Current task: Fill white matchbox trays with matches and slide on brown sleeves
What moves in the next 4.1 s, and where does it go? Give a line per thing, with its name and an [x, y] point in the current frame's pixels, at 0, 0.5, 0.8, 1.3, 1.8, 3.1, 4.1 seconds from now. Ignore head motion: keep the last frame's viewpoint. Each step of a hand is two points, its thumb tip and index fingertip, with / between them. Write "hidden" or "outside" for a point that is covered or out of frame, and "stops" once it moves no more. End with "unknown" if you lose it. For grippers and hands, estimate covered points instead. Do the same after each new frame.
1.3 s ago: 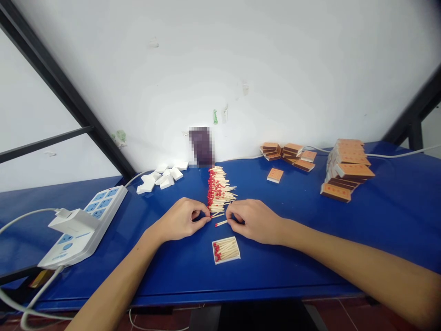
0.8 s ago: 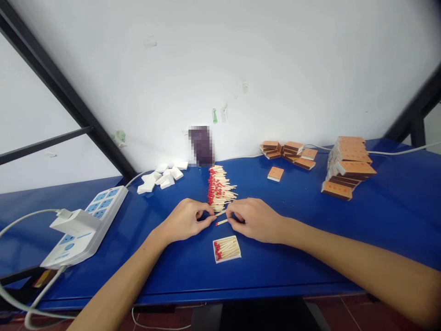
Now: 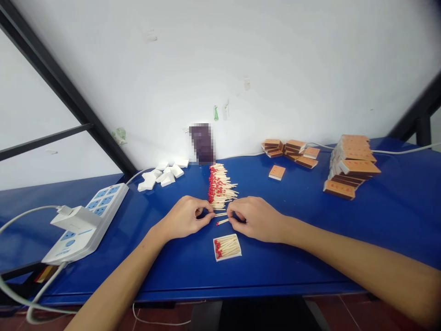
right hand: [233, 219]/[235, 223] [233, 219]/[235, 222] [234, 220]/[234, 222] [234, 220]/[233, 223] [233, 219]/[229, 220] [230, 217]/[222, 216] [230, 216]/[222, 216]

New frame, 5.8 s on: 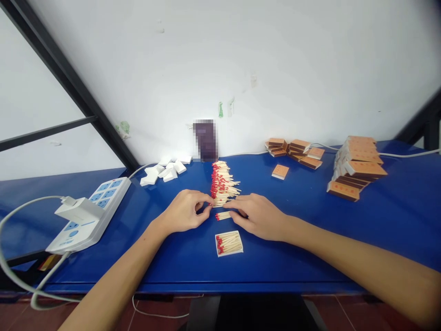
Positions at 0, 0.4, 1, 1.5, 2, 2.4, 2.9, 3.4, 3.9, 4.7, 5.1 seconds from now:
left hand: [209, 208]/[215, 208] [209, 209]/[214, 209] [211, 212]/[216, 213] [211, 211]/[214, 214] [208, 211]/[210, 214] [207, 211]/[207, 209] [211, 211]/[211, 214] [211, 211]/[213, 213] [218, 217]/[217, 215] [218, 220]/[217, 217] [218, 221]/[216, 216]
right hand: [232, 213]/[222, 210] [231, 213]/[222, 210] [232, 213]/[225, 212] [233, 212]/[230, 219] [234, 212]/[229, 217] [233, 213]/[225, 211] [234, 213]/[229, 215] [235, 217]/[233, 217] [234, 215]/[231, 215] [232, 217]/[231, 217] [231, 217]/[230, 219]

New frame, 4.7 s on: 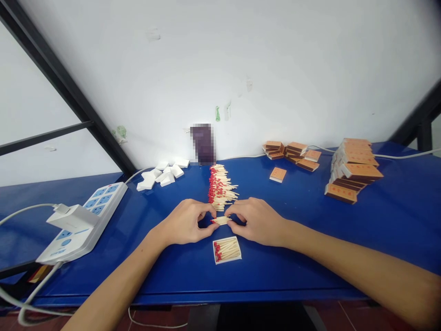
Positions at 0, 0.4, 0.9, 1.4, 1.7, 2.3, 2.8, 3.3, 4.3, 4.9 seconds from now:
white matchbox tray with matches: [227, 250] [227, 250] [227, 250] [227, 250] [227, 250] [227, 250] [227, 250] [227, 250] [228, 253] [225, 239]
small bunch of red-tipped matches: [220, 221] [221, 221] [220, 221] [221, 222] [221, 222] [222, 221] [224, 219] [224, 226] [228, 248] [226, 238]
left hand: [216, 225]/[214, 222] [215, 227]/[214, 221] [216, 226]/[214, 224] [216, 226]/[214, 226] [217, 227]/[216, 225] [219, 225]/[213, 225] [220, 223]/[217, 218] [223, 232]/[214, 234] [216, 243]/[223, 248] [218, 236]/[217, 242]
right hand: [230, 222]/[229, 222] [229, 223]/[228, 224] [228, 223]/[226, 224] [229, 223]/[228, 225] [230, 222]/[232, 227] [231, 222]/[233, 223] [229, 222]/[234, 221] [234, 230]/[238, 233] [235, 277]/[237, 252] [237, 249]/[232, 240]

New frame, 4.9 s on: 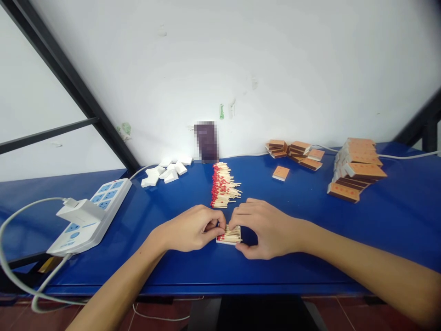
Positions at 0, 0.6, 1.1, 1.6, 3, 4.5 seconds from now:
white matchbox tray with matches: [229, 234] [229, 226] [227, 223] [226, 226] [227, 226] [230, 232]
single red-tipped match: hidden [224, 215] [213, 199] [221, 201] hidden hidden
left hand: [222, 232]/[221, 237] [218, 213]/[220, 217] [207, 196]/[210, 189] [215, 201]/[217, 201] [230, 239]/[215, 225] [209, 208]/[211, 207]
right hand: [241, 244]/[235, 236] [241, 232]/[232, 230] [239, 228]/[237, 231] [231, 224]/[233, 218] [231, 222]/[225, 222] [236, 213]/[223, 208]

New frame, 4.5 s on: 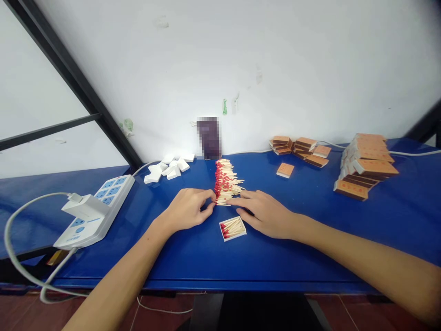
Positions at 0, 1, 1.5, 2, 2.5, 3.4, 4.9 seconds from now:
left hand: [212, 204]/[214, 204] [215, 207]/[218, 207] [215, 207]/[219, 205] [214, 208]/[219, 206] [215, 211]/[222, 210] [212, 208]/[218, 208] [213, 208]/[219, 208]
right hand: [239, 209]/[226, 204] [239, 210]/[228, 208] [239, 211]/[228, 207] [239, 210]/[227, 204] [243, 200]/[239, 199] [238, 202]/[238, 205] [237, 207]/[230, 208]

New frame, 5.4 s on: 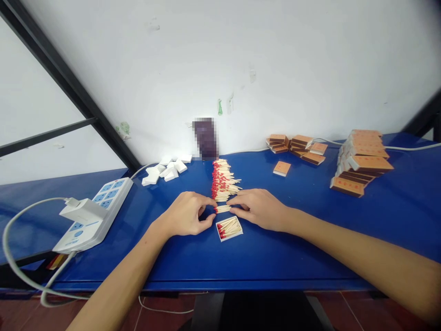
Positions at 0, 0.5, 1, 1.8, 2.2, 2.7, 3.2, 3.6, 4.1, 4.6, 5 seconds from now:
white matchbox tray with matches: [229, 228] [229, 228] [229, 228] [229, 228] [229, 228] [229, 228] [229, 228] [229, 228] [231, 231] [234, 220] [233, 220]
small bunch of red-tipped matches: [223, 209] [224, 209] [225, 208] [226, 209] [226, 207] [227, 207] [229, 214] [229, 222] hidden hidden hidden
single red-tipped match: hidden hidden hidden hidden hidden hidden hidden [226, 216] [225, 214] [222, 211] [225, 206]
left hand: [212, 215]/[217, 211] [219, 212]/[218, 211] [219, 211]/[219, 211] [222, 211]/[217, 211] [222, 210]/[218, 209] [224, 211]/[217, 210] [225, 218]/[218, 222] [216, 210]/[217, 212] [222, 215]/[221, 217] [217, 210]/[214, 211] [219, 209]/[218, 210]
right hand: [231, 209]/[228, 209] [231, 208]/[230, 210] [231, 209]/[230, 211] [232, 207]/[234, 210] [232, 206]/[234, 209] [232, 207]/[234, 208] [235, 217]/[237, 219] [239, 227]/[241, 233] [241, 237]/[234, 223] [242, 230]/[239, 216] [240, 229]/[239, 216]

